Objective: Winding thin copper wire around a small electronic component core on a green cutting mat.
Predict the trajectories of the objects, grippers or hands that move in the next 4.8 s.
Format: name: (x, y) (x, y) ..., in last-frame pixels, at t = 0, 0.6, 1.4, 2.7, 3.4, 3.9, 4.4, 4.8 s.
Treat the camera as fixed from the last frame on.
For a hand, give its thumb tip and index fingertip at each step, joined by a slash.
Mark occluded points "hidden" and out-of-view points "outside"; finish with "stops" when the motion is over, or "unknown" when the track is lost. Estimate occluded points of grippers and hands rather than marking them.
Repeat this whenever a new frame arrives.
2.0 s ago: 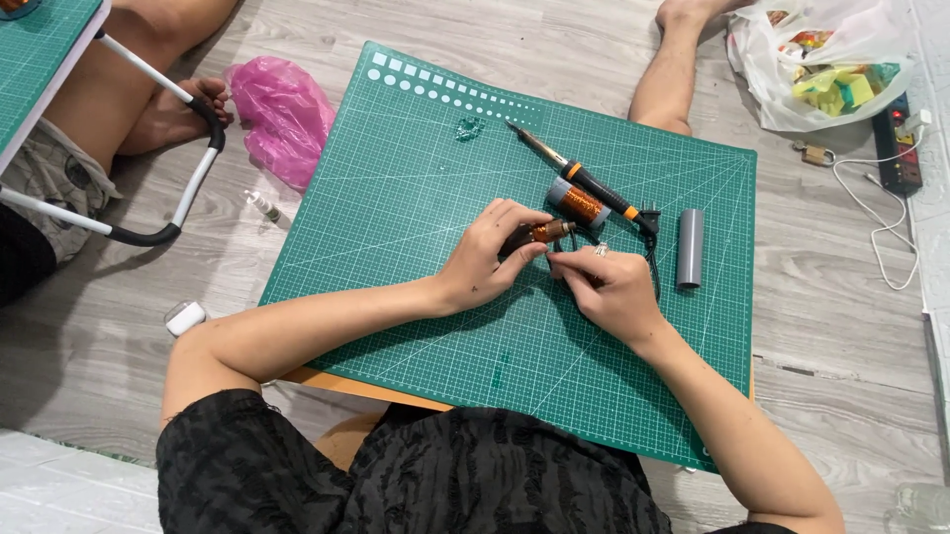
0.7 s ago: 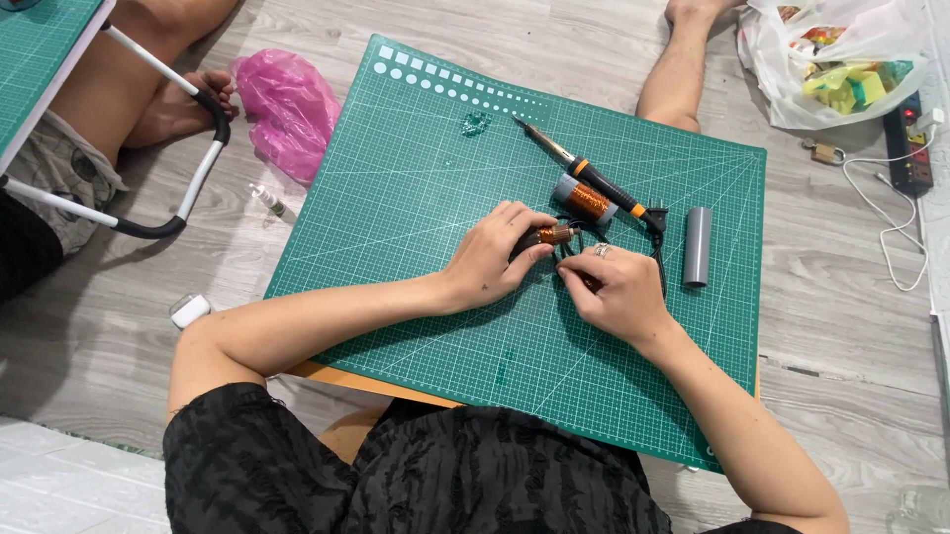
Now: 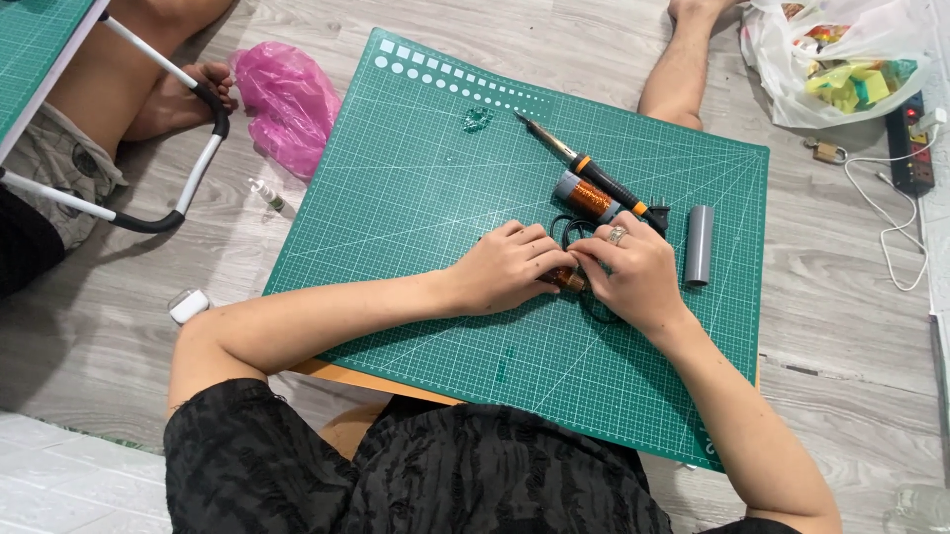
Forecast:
brown tool wound with copper wire: (558, 276) (547, 255) (544, 240) (537, 225) (558, 283) (547, 274) (544, 243) (541, 232)
left hand: (563, 285)/(573, 258) (554, 268)/(545, 240) (551, 251)/(551, 226) (549, 237)/(547, 218) (559, 306)/(566, 273) (564, 293)/(554, 257) (554, 258)/(551, 234) (551, 241)/(553, 222)
right hand: (577, 246)/(576, 248) (570, 255)/(571, 261) (563, 265)/(560, 270) (572, 252)/(564, 258) (574, 258)/(574, 258) (566, 262)/(572, 266) (572, 260)/(563, 256) (568, 257)/(560, 261)

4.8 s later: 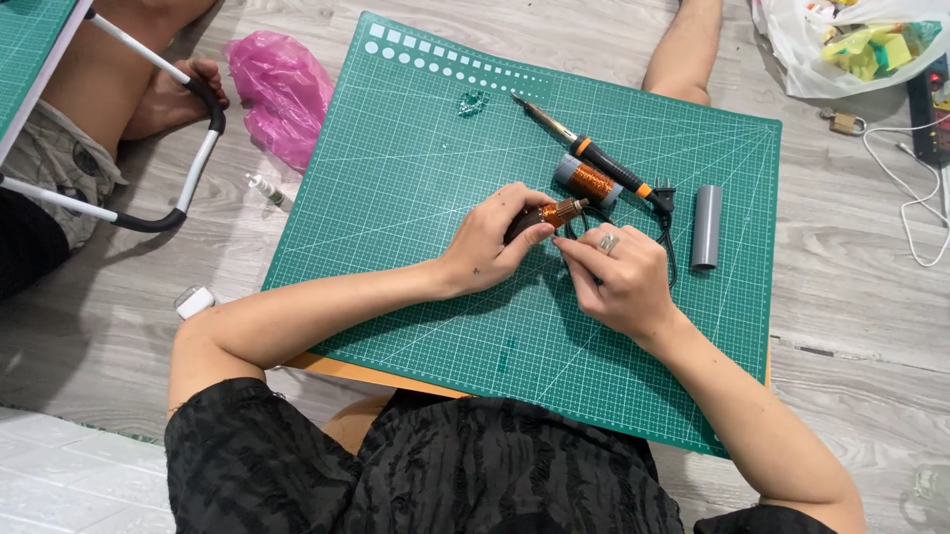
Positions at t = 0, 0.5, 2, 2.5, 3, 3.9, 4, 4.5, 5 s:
brown tool wound with copper wire: (542, 217) (562, 261) (549, 245) (540, 217) (543, 219) (561, 279) (560, 274) (554, 261) (542, 243)
left hand: (552, 226)/(554, 205) (562, 273)/(572, 244) (556, 254)/(556, 231) (551, 228)/(554, 208) (552, 231)/(551, 210) (565, 294)/(570, 261) (565, 291)/(567, 255) (557, 267)/(561, 244) (545, 251)/(557, 226)
right hand: (570, 242)/(562, 247) (584, 241)/(575, 241) (569, 242)/(572, 243) (567, 249)/(566, 250) (577, 244)/(575, 247) (575, 245)/(581, 245) (573, 246)/(579, 247) (570, 254)/(569, 255) (570, 253)/(565, 250)

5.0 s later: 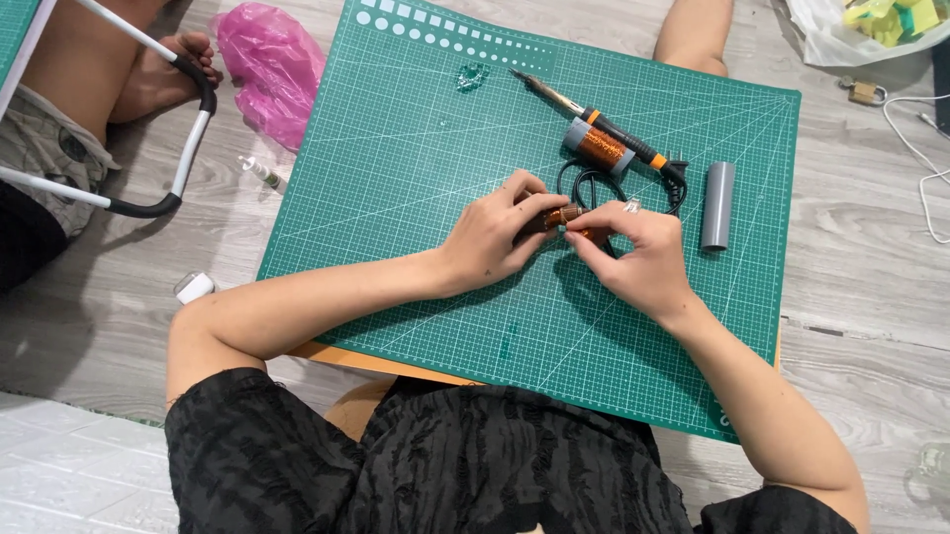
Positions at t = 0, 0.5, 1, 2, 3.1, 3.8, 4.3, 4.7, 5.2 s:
brown tool wound with copper wire: (546, 220) (542, 216) (540, 213) (540, 211) (530, 234) (527, 224) stops
small copper wire coil: (588, 233) (572, 244) (582, 236) (588, 238) (592, 237) (567, 224) stops

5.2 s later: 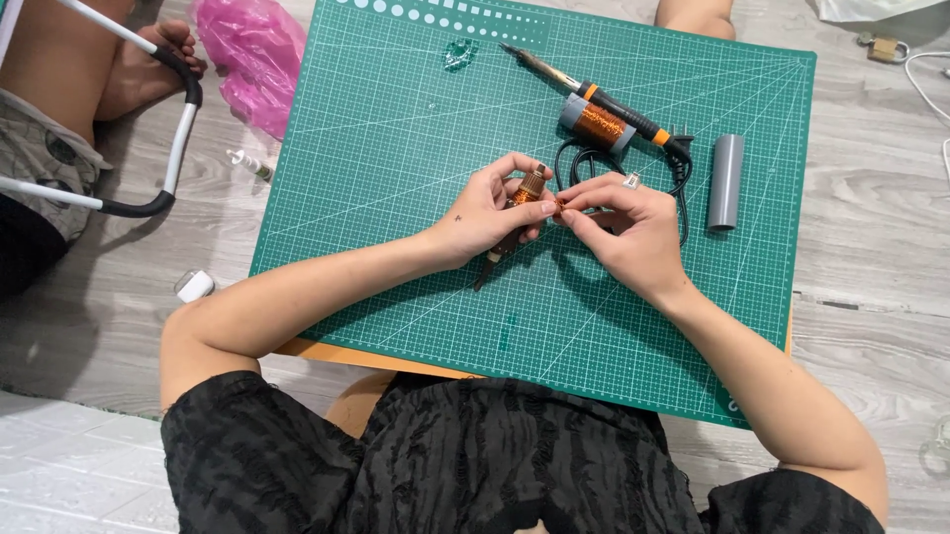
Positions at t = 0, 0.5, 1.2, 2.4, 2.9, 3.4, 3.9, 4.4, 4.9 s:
small copper wire coil: (560, 208) (558, 214) (560, 219) (562, 222) (559, 228) (559, 232) (556, 229) (554, 230) (560, 219)
left hand: (549, 207)/(549, 174) (549, 211)/(551, 176) (553, 222)/(557, 184) (556, 229)/(558, 185) (556, 235)/(559, 190) (557, 245)/(561, 192) (554, 236)/(560, 192) (548, 236)/(559, 193) (553, 228)/(555, 189)
right hand: (566, 212)/(566, 208) (580, 194)/(577, 202) (594, 190)/(589, 190) (580, 198)/(577, 202) (588, 207)/(582, 203) (588, 200)/(587, 190) (594, 211)/(559, 213) (568, 210)/(573, 216) (573, 220)/(576, 228)

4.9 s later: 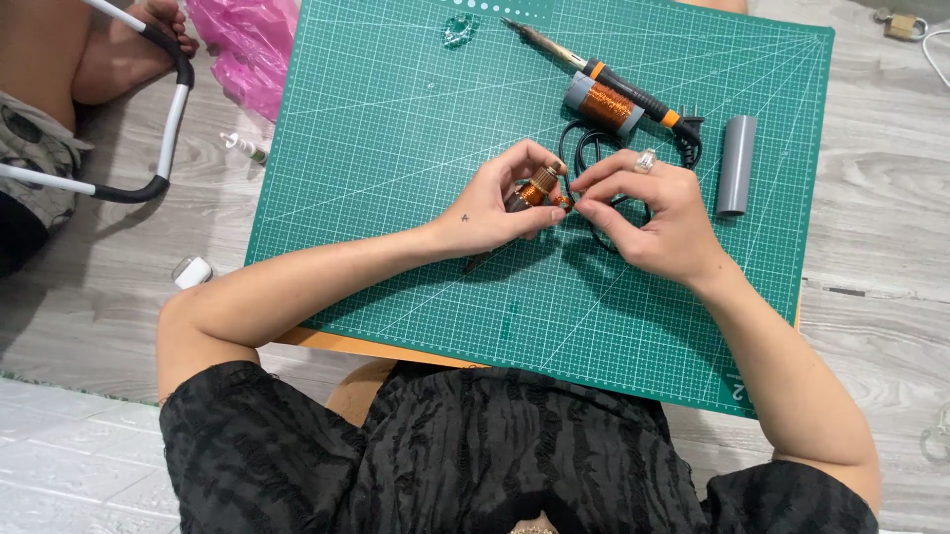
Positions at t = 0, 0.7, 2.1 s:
brown tool wound with copper wire: (528, 194) (529, 194) (512, 180)
left hand: (558, 213)/(561, 171) (562, 213)/(562, 168) (553, 199)/(536, 149)
right hand: (579, 205)/(583, 213) (566, 215)/(576, 211) (570, 215)/(574, 187)

